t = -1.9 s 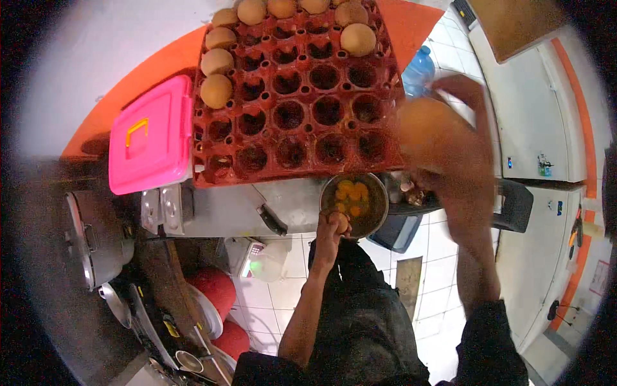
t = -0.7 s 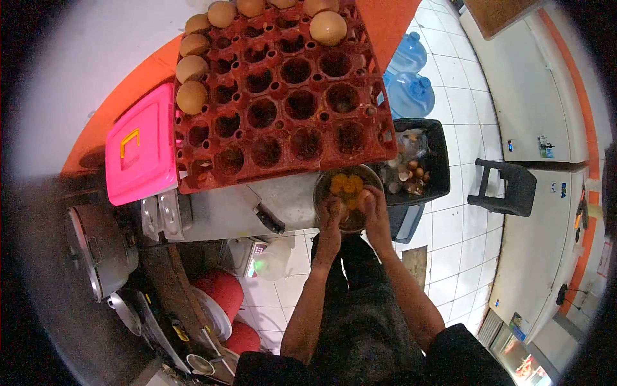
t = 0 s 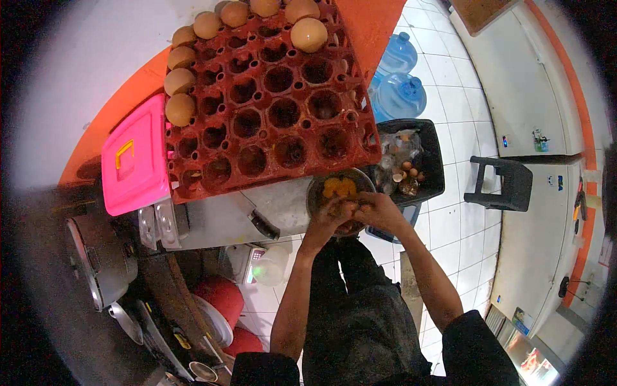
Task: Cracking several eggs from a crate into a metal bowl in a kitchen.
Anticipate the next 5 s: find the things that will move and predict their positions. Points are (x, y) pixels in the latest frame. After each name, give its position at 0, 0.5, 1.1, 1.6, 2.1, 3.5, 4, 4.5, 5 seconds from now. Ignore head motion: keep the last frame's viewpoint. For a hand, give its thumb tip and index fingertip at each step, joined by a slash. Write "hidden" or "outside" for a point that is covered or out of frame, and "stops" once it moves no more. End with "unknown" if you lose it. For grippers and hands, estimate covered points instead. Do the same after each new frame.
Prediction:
brown egg: (336, 209) (333, 215) (331, 217) (333, 214) (334, 210) (328, 219) (324, 221) (322, 225) (320, 228)
brown egg: (308, 35) (308, 35) (308, 35) (308, 35) (308, 35) (344, 212) (337, 215) (360, 202) hidden
left hand: (347, 206)/(348, 200) (347, 214)/(339, 196) (338, 216)/(334, 197) (390, 215)/(382, 195) (344, 212)/(338, 197) (343, 217)/(338, 201) (344, 218)/(335, 201) (355, 213)/(346, 192) (330, 219)/(327, 215)
right hand: (353, 212)/(352, 198) (349, 214)/(352, 195) (354, 212)/(350, 193) (436, 180)/(433, 177) (351, 43)/(339, 12) (349, 204)/(349, 193) (343, 222)/(342, 196) (360, 206)/(359, 184) (398, 68)/(410, 30)

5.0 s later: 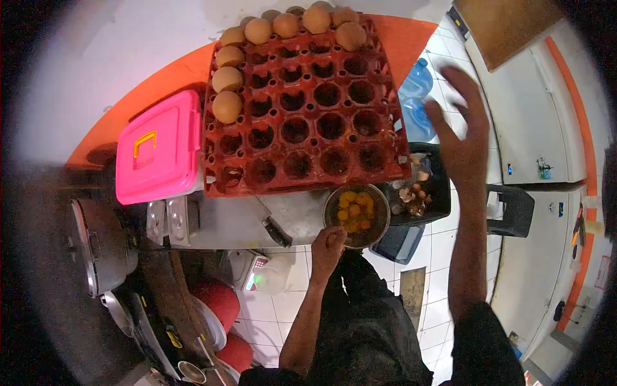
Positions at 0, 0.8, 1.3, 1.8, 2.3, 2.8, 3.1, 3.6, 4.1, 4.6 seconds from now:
brown egg: (335, 238) (361, 225) (351, 227) (339, 229) (343, 228) (344, 227) (348, 232) (354, 240) (339, 236) (353, 223)
brown egg: (350, 36) (400, 215) (374, 216) (358, 218) (358, 220) (359, 219) (384, 212) hidden hidden hidden
brown egg: (344, 17) (344, 17) (344, 17) (344, 17) (344, 17) (344, 17) (344, 17) (344, 17) (476, 121) (377, 218)
left hand: (345, 231)/(342, 227) (353, 217)/(359, 217) (345, 216)/(348, 211) (355, 227)/(349, 210) (359, 224)/(353, 211) (354, 229)/(354, 208) (376, 225)/(373, 198) (360, 237)/(357, 226) (338, 225)/(339, 220) (348, 221)/(345, 210)
right hand: (432, 97)/(445, 66) (401, 212)/(407, 200) (372, 214)/(377, 201) (363, 217)/(359, 207) (363, 225)/(362, 209) (368, 225)/(365, 207) (389, 219)/(387, 197) (383, 37)/(376, 8) (464, 110)/(478, 99) (377, 218)/(383, 205)

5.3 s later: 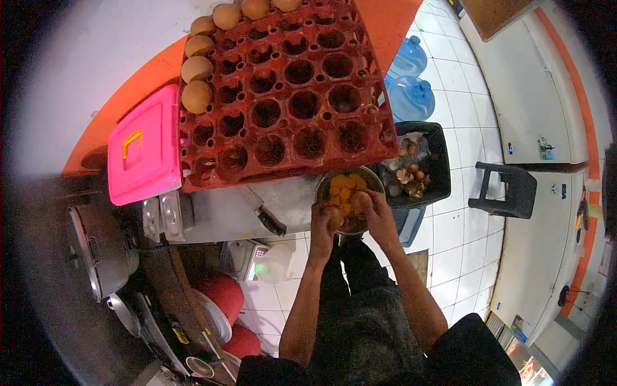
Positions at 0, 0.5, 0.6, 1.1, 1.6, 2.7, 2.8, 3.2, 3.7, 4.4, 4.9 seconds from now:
brown egg: (334, 218) (326, 221) (326, 221) (331, 219) (336, 215) (377, 213) (362, 219) (335, 225) (340, 217) (342, 214) (343, 209)
brown egg: (360, 201) (345, 211) (344, 212) (346, 214) (350, 207) (419, 167) hidden hidden hidden hidden hidden
brown egg: (197, 96) (197, 96) (197, 96) (197, 96) (197, 96) (197, 96) (197, 96) (358, 132) (457, 173) (371, 204) (358, 206)
left hand: (325, 206)/(330, 201) (342, 214)/(338, 201) (343, 215)/(336, 201) (346, 218)/(340, 203) (346, 215)/(344, 194) (398, 211)/(383, 194) (383, 216)/(370, 203) (330, 217)/(335, 209) (331, 207)/(338, 202) (342, 212)/(338, 194) (352, 201)/(353, 195)
right hand: (364, 195)/(366, 185) (349, 211)/(347, 204) (347, 213)/(345, 204) (348, 218)/(348, 201) (352, 217)/(352, 192) (466, 156)/(484, 137) (479, 126)/(500, 104) (208, 103)/(195, 88) (455, 169)/(457, 154) (374, 196)/(373, 188) (362, 213)/(360, 192)

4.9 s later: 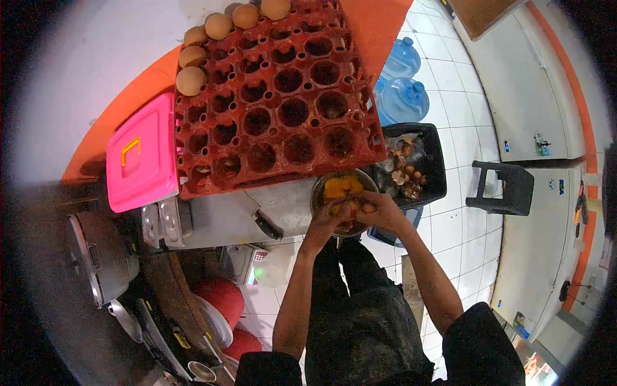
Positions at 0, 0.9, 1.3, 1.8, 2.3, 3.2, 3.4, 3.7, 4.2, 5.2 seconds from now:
brown egg: (337, 211) hidden hidden (335, 225) (344, 219) (325, 223) (324, 222) (329, 220) (328, 216) (318, 221)
brown egg: (353, 207) (398, 187) hidden hidden hidden hidden hidden hidden hidden hidden
brown egg: (191, 81) (191, 81) (191, 81) (345, 120) (449, 169) (345, 215) (340, 215) (342, 215) (342, 210) hidden
left hand: (346, 204)/(347, 197) (383, 212)/(380, 182) (384, 199)/(391, 182) (326, 215)/(337, 206) (330, 209)/(339, 206) (343, 219)/(337, 209) (341, 219)/(334, 208) (345, 222)/(337, 209) (342, 215)/(338, 199) (329, 214)/(327, 208)
right hand: (356, 214)/(354, 194) (399, 192)/(404, 172) (403, 193)/(403, 182) (204, 86)/(185, 75) (439, 164)/(453, 153) (347, 217)/(349, 205) (346, 218)/(347, 203) (349, 220)/(347, 204) (349, 217)/(348, 199) (382, 52)/(382, 25)

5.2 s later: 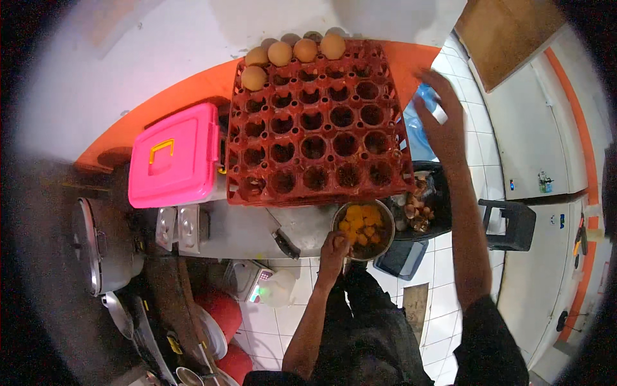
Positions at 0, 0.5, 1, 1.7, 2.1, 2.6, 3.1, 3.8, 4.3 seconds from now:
brown egg: (339, 243) (340, 245) (353, 239) (347, 244) stops
brown egg: (333, 46) (440, 74) (386, 229) (364, 242) (365, 239) (362, 237) (365, 237) (364, 237) (403, 221)
left hand: (350, 237)/(348, 231) (340, 237)/(343, 230) (354, 232)/(355, 228) (365, 242)/(358, 233) (364, 243)/(357, 231) (357, 241)/(356, 228) (365, 245)/(362, 228) (363, 239)/(361, 226) (376, 230)/(369, 219)
right hand: (418, 99)/(421, 76) (432, 77)/(432, 70) (391, 226)/(390, 216) (367, 242)/(367, 231) (367, 245)/(371, 233) (365, 245)/(368, 229) (371, 240)/(372, 228) (370, 241)/(370, 228) (400, 228)/(403, 216)

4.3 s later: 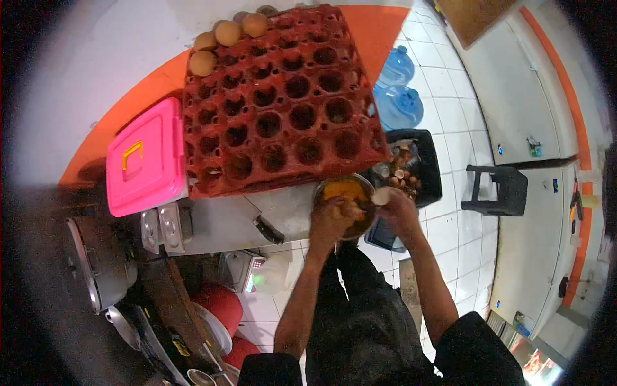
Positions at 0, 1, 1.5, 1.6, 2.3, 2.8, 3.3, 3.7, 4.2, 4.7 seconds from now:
brown egg: (325, 223) (318, 227) (334, 218) (335, 215) (333, 221) (323, 225) (336, 225) (349, 224) (342, 228) (343, 218)
brown egg: (255, 24) (447, 79) (360, 208) (361, 210) (351, 218) (360, 223) hidden hidden hidden hidden
brown egg: (202, 64) (202, 64) (202, 64) (202, 64) (202, 64) (202, 64) (202, 64) (202, 64) (297, 148) (362, 210)
left hand: (353, 209)/(345, 198) (305, 217)/(315, 212) (334, 212)/(332, 204) (335, 207)/(325, 196) (352, 220)/(345, 210) (332, 220)/(322, 219) (388, 206)/(383, 194) (348, 217)/(352, 203) (329, 213)/(342, 216) (337, 209)/(345, 209)
right hand: (379, 204)/(382, 191) (445, 76)/(447, 60) (364, 207)/(367, 194) (366, 204)/(367, 196) (353, 223)/(354, 205) (361, 214)/(364, 216) (410, 193)/(411, 191) (264, 74)/(253, 48) (325, 12)/outside (366, 208)/(368, 193)

